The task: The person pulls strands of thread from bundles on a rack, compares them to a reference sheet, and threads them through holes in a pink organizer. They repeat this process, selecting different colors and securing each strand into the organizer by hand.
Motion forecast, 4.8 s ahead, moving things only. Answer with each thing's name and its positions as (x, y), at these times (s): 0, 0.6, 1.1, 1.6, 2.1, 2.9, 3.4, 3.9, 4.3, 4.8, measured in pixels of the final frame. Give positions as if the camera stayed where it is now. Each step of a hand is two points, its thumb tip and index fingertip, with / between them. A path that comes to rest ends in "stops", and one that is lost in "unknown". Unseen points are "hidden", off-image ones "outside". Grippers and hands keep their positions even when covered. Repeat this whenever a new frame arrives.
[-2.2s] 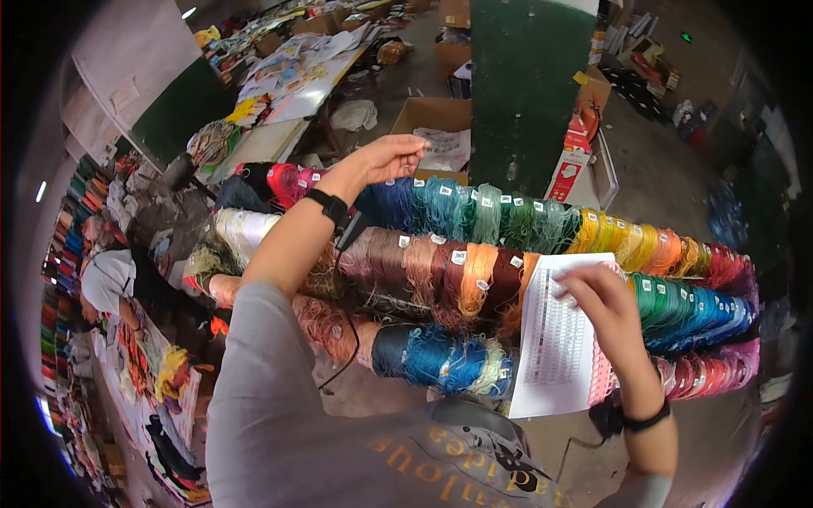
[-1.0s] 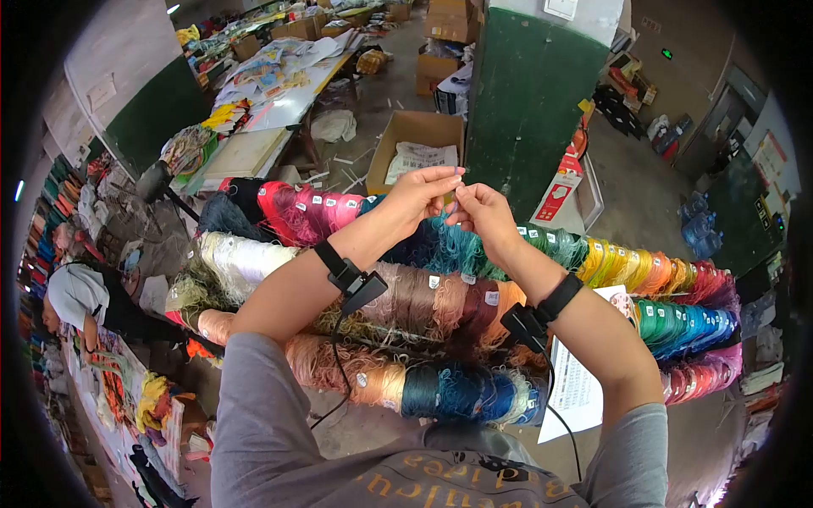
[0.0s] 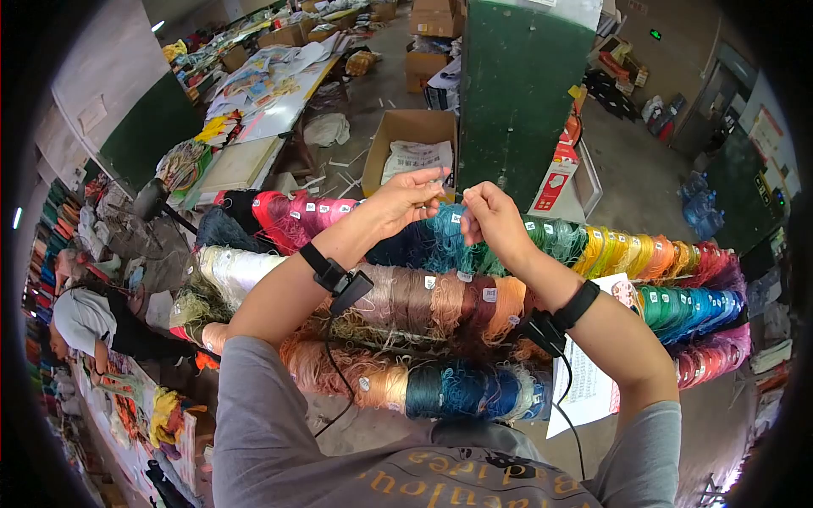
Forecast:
pink thread organizer: (619, 375) (619, 375) (619, 375) (619, 375) (644, 365) (635, 363) (637, 365) (639, 363) (623, 355) (623, 355)
dark teal thread strand: (453, 192) (423, 186) (561, 269) (653, 339) (613, 318) (611, 318) (620, 323) (614, 318) (592, 317) (592, 317)
left hand: (440, 184)/(446, 173) (405, 165)/(386, 133) (436, 174)/(441, 167) (614, 348)/(613, 342) (625, 343)/(619, 329) (623, 321)/(617, 325) (636, 346)/(630, 342) (573, 277)/(566, 253) (489, 297)/(478, 307) (424, 332)/(415, 329)
right hand: (465, 195)/(465, 208) (761, 380)/(770, 365) unknown

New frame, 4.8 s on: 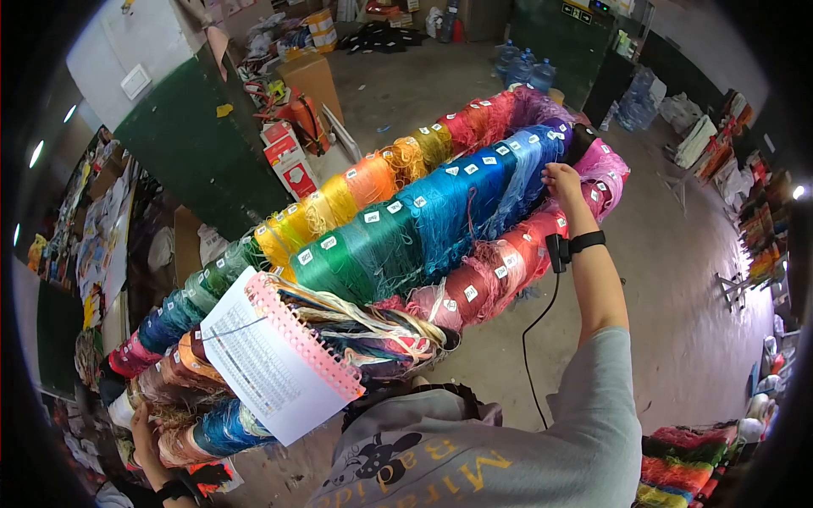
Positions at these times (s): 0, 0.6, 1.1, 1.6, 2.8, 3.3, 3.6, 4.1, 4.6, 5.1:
blue thread strand: hidden hidden hidden hidden hidden hidden hidden (568, 160) (587, 147) (593, 158)
left hand: (141, 403)/(147, 402) (133, 384)/(140, 384) (131, 378)/(139, 379) (130, 369)/(138, 370) (134, 370)/(143, 370) (138, 367)/(146, 368) (138, 360)/(148, 361) (141, 355)/(150, 357) (147, 349)/(156, 350) (170, 290)/(180, 289)
right hand: (548, 163)/(546, 165) (557, 153)/(555, 155) (564, 153)/(562, 153) (560, 146)/(561, 149) (554, 149)/(554, 151) (556, 148)/(553, 145) (554, 146)/(552, 149) (574, 151)/(572, 153) (600, 145)/(595, 149) (611, 164)/(610, 167)

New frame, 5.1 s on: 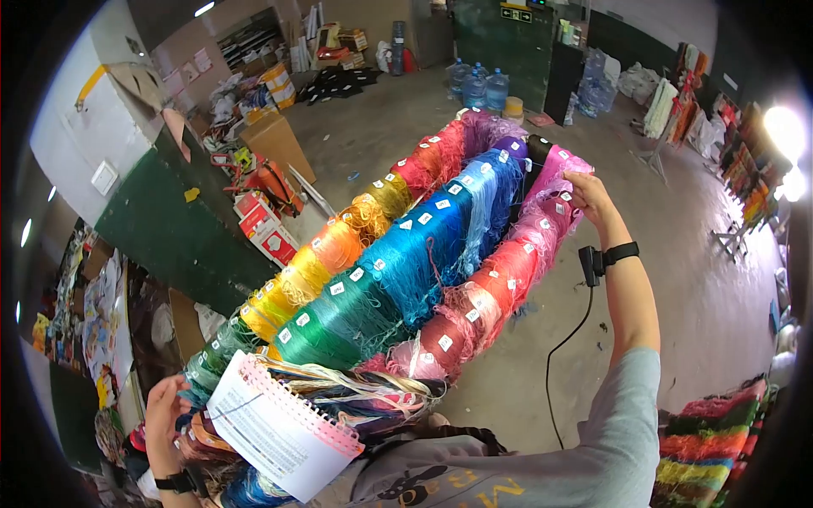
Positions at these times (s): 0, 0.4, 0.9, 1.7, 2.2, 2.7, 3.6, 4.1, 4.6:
blue thread strand: (546, 174) (541, 170) (547, 176) (542, 182) (519, 175) (542, 112) outside (164, 452) (216, 419)
left hand: (171, 382)/(180, 380) (405, 206)/(409, 211) (538, 161)/(529, 158) (509, 155)/(503, 154) (508, 141)/(504, 142) (555, 125)/(554, 121) outside (211, 470)/(227, 468) (230, 446)/(239, 438)
right hand: (566, 175)/(566, 178) (557, 181)/(553, 185) (569, 184)/(566, 181) (592, 219)/(590, 219) (672, 262)/(673, 267) (532, 65)/(516, 78) unknown

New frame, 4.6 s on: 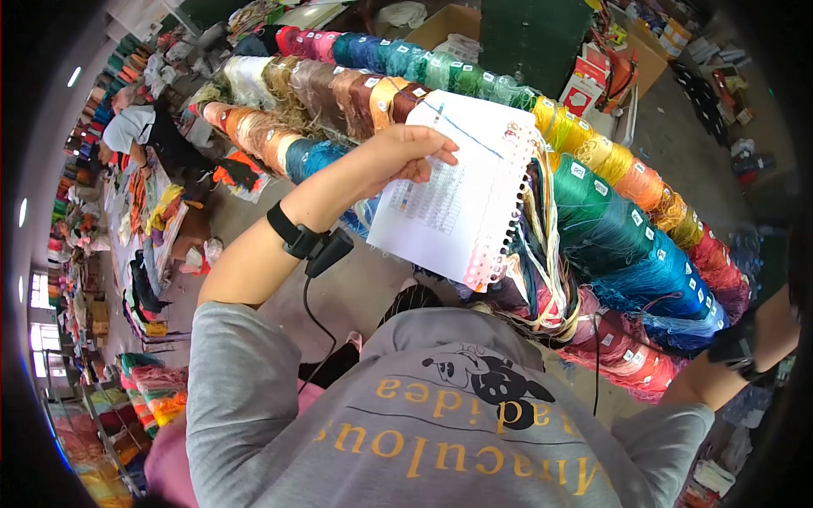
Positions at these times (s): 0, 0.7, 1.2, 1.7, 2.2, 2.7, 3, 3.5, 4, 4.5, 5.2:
blue thread strand: (532, 133) (516, 163) (512, 162) (492, 135) (483, 120) (482, 140) (482, 129) (491, 168) (421, 120) (434, 131) (434, 131)
left hand: (443, 146)/(455, 154) (494, 166)/(498, 173) (501, 160)/(504, 162) (466, 106)/(471, 113) (454, 84)/(461, 88) (439, 106)/(446, 112) (441, 95)/(466, 97) (485, 157)/(485, 160) (316, 72)/(323, 83) (314, 118)/(320, 121) (294, 155)/(300, 155)

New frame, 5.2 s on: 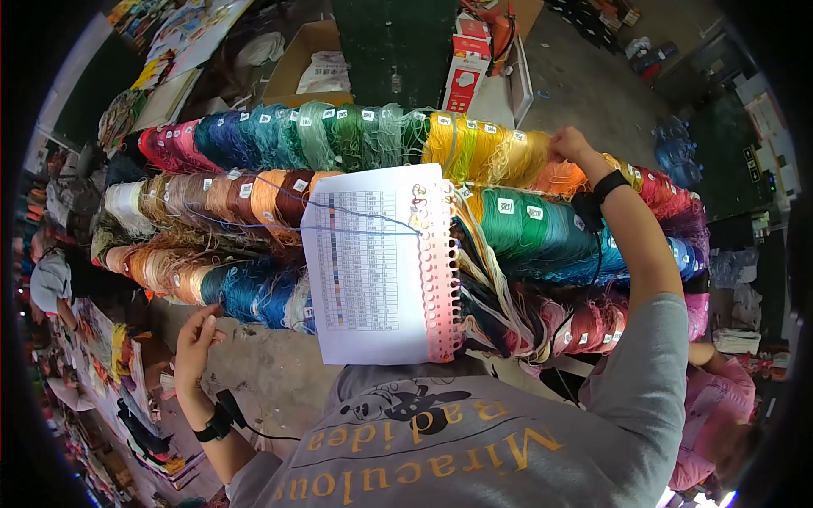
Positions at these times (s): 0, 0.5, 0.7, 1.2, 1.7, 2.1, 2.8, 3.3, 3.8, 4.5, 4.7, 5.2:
golden thread strand: hidden hidden (559, 147) (595, 97) (508, 185) (427, 263) (422, 251) (428, 264) (274, 227) (313, 230) stops
left hand: (211, 319)/(216, 308) (217, 319)/(223, 308) (220, 318)/(225, 305) (266, 312)/(275, 295) (366, 304)/(378, 290) (410, 273)/(415, 259) (414, 254)/(419, 248) (426, 275)/(430, 273) (170, 215)/(181, 209) (166, 315)/(174, 305) (166, 324)/(174, 315) (171, 319)/(180, 309)
right hand: (549, 147)/(551, 150) (554, 142)/(555, 144) (560, 132)/(559, 135) (660, 52)/(646, 45) unknown

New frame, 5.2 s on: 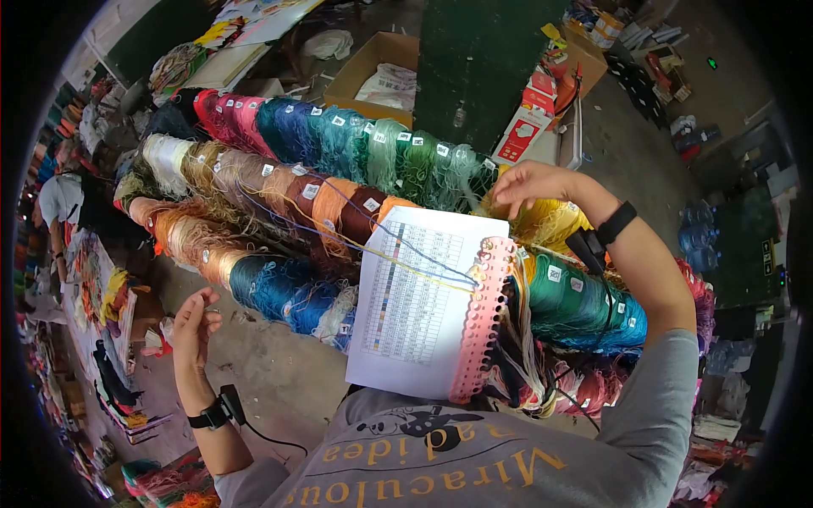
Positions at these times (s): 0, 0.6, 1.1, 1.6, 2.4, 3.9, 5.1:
pink thread organizer: (483, 321) (483, 321) (483, 321) (483, 321) (478, 324) (476, 325) (654, 354)
yellow thread strand: hidden (520, 178) (570, 142) (738, 270) (479, 280) (347, 236) (560, 286)
left hand: (197, 298)/(207, 290) (197, 308)/(209, 301) (205, 301)/(217, 293) (313, 301)/(329, 292) (471, 306)/(475, 298) (254, 216)/(270, 222) (363, 308)/(368, 304)
right hand: (509, 194)/(503, 192) (524, 184)/(527, 180) (614, 83)/(606, 86) unknown

